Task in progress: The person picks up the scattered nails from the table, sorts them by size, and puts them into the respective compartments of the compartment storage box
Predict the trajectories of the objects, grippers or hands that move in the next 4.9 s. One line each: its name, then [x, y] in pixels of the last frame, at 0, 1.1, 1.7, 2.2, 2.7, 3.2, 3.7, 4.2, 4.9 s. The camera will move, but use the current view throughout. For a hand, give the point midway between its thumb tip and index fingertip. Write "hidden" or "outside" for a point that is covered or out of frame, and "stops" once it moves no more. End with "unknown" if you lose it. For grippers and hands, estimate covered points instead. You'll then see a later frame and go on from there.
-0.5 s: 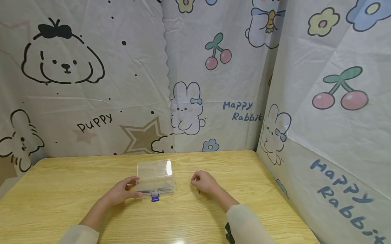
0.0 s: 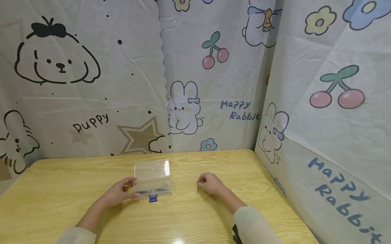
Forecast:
small dark metal nail: [198, 190] [198, 191] [198, 190] [196, 191] [195, 187] [194, 183] [194, 179] [186, 176] [177, 175]
right hand: [197, 183] [198, 186] [197, 187] [198, 187] [197, 187] [195, 182] [191, 179] [184, 177] [176, 177]

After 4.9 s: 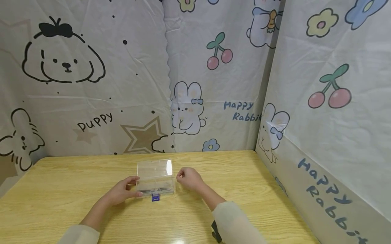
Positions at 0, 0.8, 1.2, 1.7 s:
small dark metal nail: [180, 176] [172, 177] [169, 177] [169, 178]
right hand: [179, 177] [171, 177] stops

